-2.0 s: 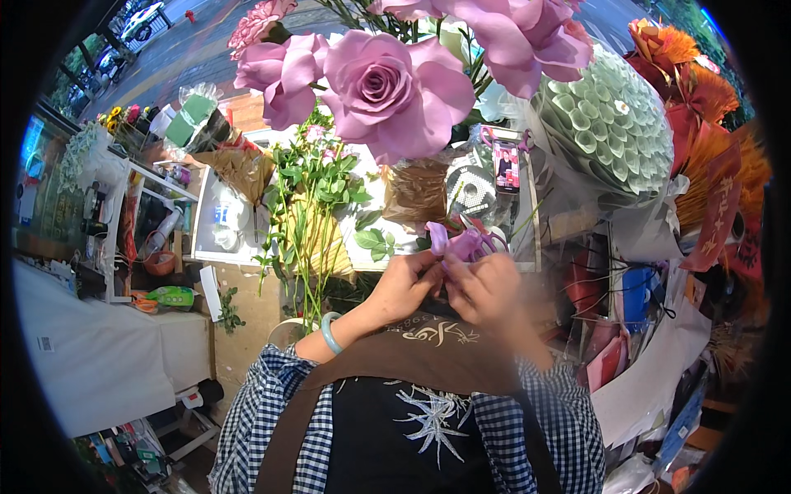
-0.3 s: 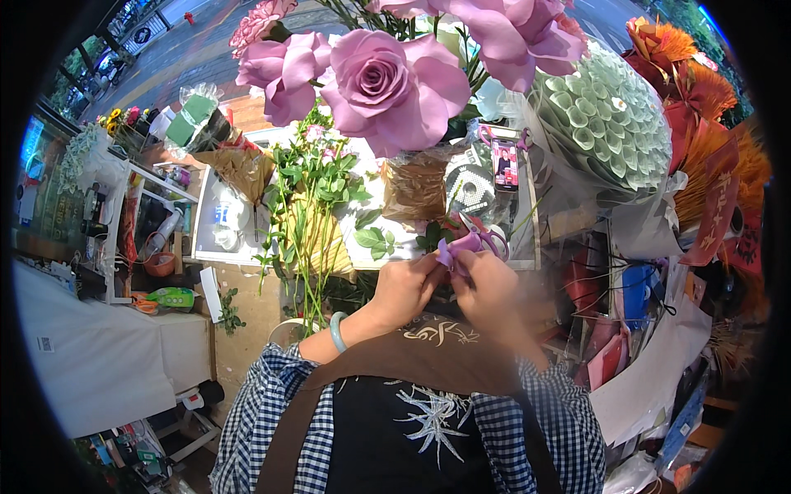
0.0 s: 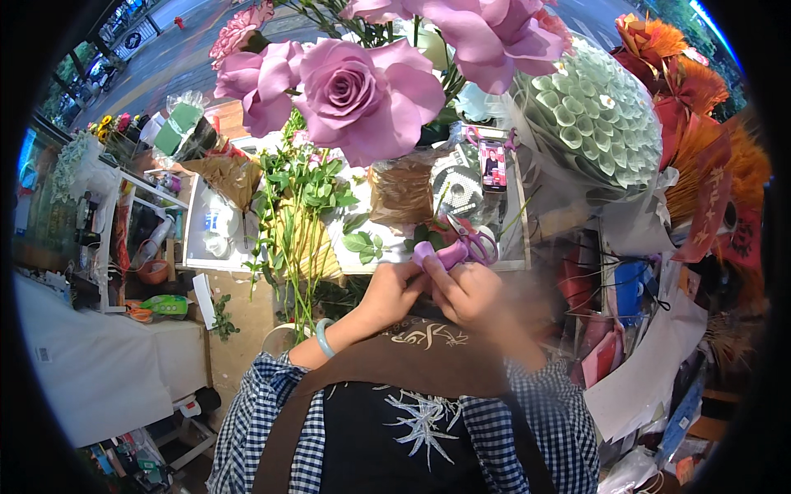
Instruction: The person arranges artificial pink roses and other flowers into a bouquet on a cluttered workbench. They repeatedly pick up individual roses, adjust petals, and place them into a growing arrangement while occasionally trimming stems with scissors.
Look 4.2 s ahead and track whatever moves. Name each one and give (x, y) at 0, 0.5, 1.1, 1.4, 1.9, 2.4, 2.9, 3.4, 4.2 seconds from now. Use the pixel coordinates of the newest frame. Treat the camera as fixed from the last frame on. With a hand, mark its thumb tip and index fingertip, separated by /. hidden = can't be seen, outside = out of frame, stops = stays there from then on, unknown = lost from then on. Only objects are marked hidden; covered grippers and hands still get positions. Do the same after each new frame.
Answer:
lilac-pink rose: (441, 254) (432, 263) (429, 248) (457, 241) (453, 246) (446, 246) (448, 250) (455, 252) (455, 256)
left hand: (426, 278)/(425, 278) (424, 277)/(430, 268) (429, 266)/(433, 266) (452, 262)/(453, 262) (446, 270)/(452, 269) (442, 267)/(446, 271) (445, 264)/(443, 284) (452, 269)/(450, 291) (448, 267)/(450, 285)
right hand: (438, 286)/(430, 258) (503, 204)/(503, 187) (502, 173)/(498, 162) (480, 238)/(474, 213) (470, 251)/(472, 223) (463, 256)/(469, 228) (465, 269)/(470, 257) (472, 276)/(471, 263) (471, 279)/(464, 257)

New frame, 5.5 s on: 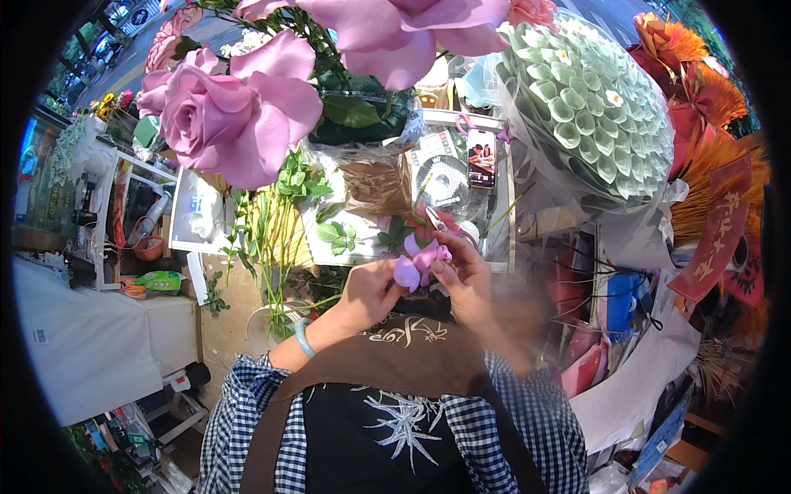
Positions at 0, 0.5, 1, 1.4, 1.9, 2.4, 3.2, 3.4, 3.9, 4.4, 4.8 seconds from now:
lilac-pink rose: (419, 262) (413, 259) (406, 258) (408, 259) (408, 262) (407, 262) (404, 262) (402, 262) (404, 264) (406, 265) (416, 281)
left hand: (403, 284)/(410, 265) (397, 280)/(404, 263) (391, 278)/(396, 267) (394, 279)/(396, 270) (395, 283)/(395, 274) (396, 285)/(399, 275) (392, 284)/(398, 283) (391, 286)/(396, 284) (395, 286)/(399, 283) (397, 287)/(401, 285) (403, 296)/(415, 288)
right hand: (433, 265)/(435, 235) (428, 265)/(432, 239) (427, 266)/(434, 252) (413, 281)/(422, 268) (417, 285)/(424, 266) (421, 282)/(418, 268) (417, 287)/(406, 263) (413, 288)/(402, 263) (415, 291)/(405, 268) (413, 297)/(406, 276) (446, 271)/(442, 250)

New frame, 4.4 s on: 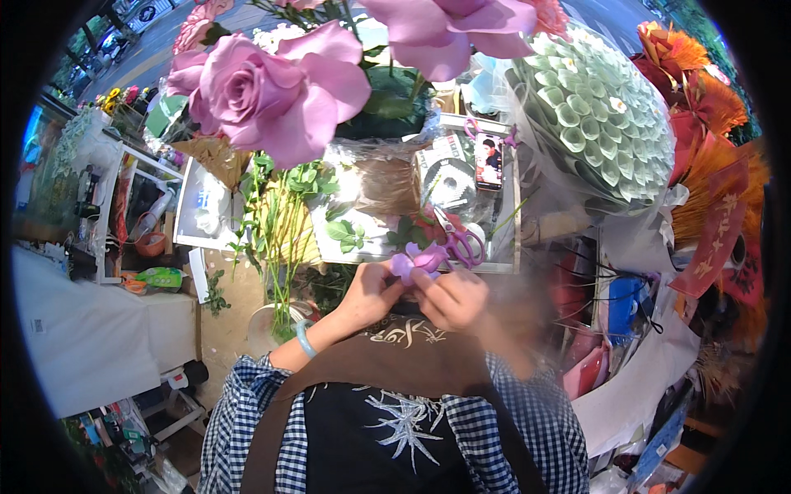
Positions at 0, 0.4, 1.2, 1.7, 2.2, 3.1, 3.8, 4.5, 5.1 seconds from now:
lilac-pink rose: (418, 261) (427, 277) (422, 278) (426, 286) (426, 286) (427, 279) stops
left hand: (408, 283)/(411, 281) (414, 291)/(425, 284) (414, 292)/(427, 278) (415, 295)/(428, 281) (409, 297)/(422, 282) (404, 293)/(412, 277) stops
right hand: (425, 292)/(418, 270) (457, 267)/(454, 246) (442, 281)/(438, 260) (447, 276)/(440, 264) (445, 282)/(439, 266) (444, 284)/(442, 261) (449, 282)/(443, 257) (453, 270)/(448, 256) (455, 266)/(449, 256)

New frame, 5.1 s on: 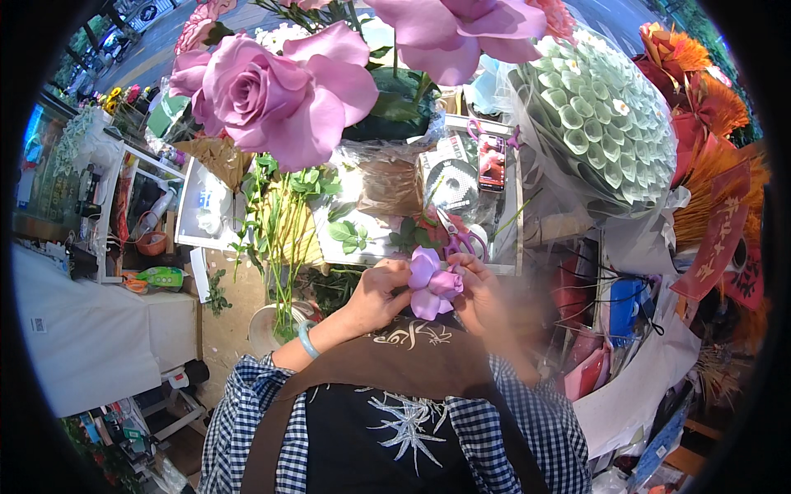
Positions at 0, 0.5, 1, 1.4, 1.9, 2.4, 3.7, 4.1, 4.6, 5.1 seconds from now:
lilac-pink rose: (434, 284) (433, 281) (433, 284) (431, 283) (429, 289) (431, 292) (423, 277) stops
right hand: (458, 268)/(452, 258) (454, 278)/(449, 258) (447, 281)/(443, 261) (445, 282)/(441, 264) (443, 285)/(440, 267) (443, 284)/(440, 269) (431, 283)/(439, 255) (438, 279)/(439, 256) (436, 283)/(440, 263) (440, 291)/(450, 276)

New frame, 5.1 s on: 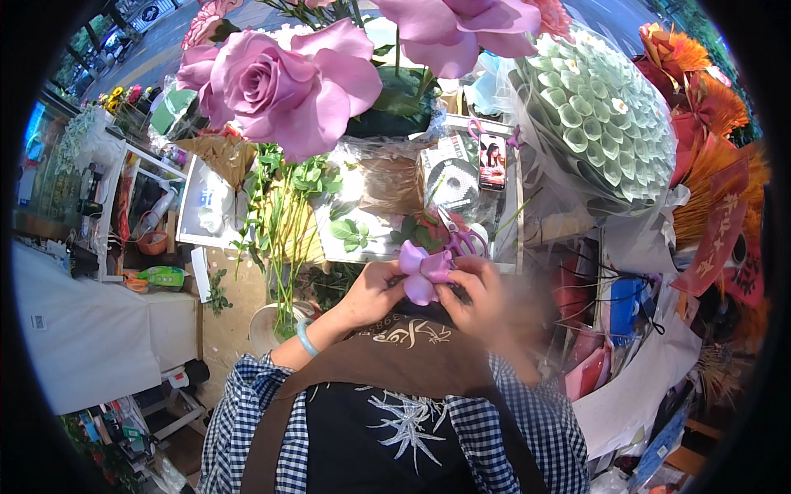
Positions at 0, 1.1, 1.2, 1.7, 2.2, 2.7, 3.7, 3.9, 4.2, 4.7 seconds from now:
left hand: (413, 286)/(426, 276) (414, 289)/(424, 281) (416, 289)/(424, 283) (420, 293)/(425, 290) (420, 297)/(426, 289) (419, 299)/(425, 295) (415, 297)/(427, 297) (420, 297)/(426, 297) (416, 294)/(421, 302) (409, 289)/(414, 281)
right hand: (441, 287)/(450, 272) (439, 288)/(443, 279) (440, 289)/(443, 280) (442, 294)/(443, 285) (440, 298)/(443, 287) (441, 301)/(441, 288) (439, 299)/(441, 288) (437, 298)/(440, 287) (436, 299)/(433, 289) (457, 276)/(462, 260)

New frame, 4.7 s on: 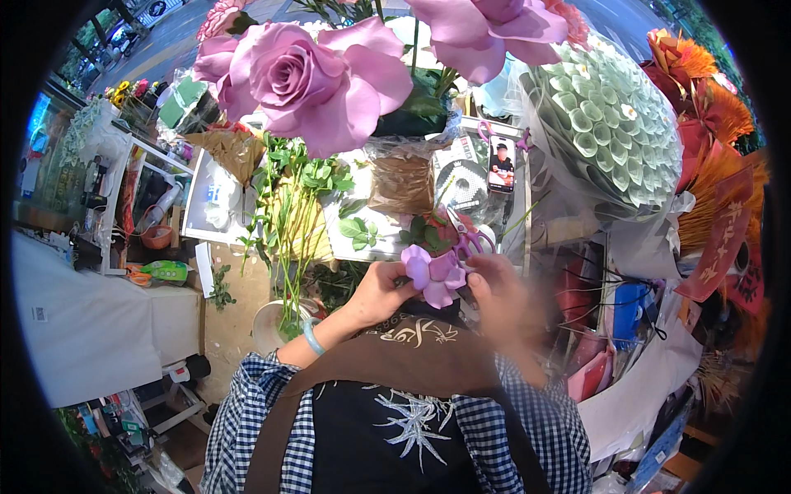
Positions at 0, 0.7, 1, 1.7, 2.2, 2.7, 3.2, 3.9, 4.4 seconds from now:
right hand: (468, 277)/(473, 261) (454, 283)/(465, 255) (449, 281)/(455, 256) (444, 294)/(449, 279) (445, 291)/(448, 281) (447, 294)/(447, 282) (446, 291)/(443, 282) (451, 298)/(444, 281) (452, 295)/(449, 280)

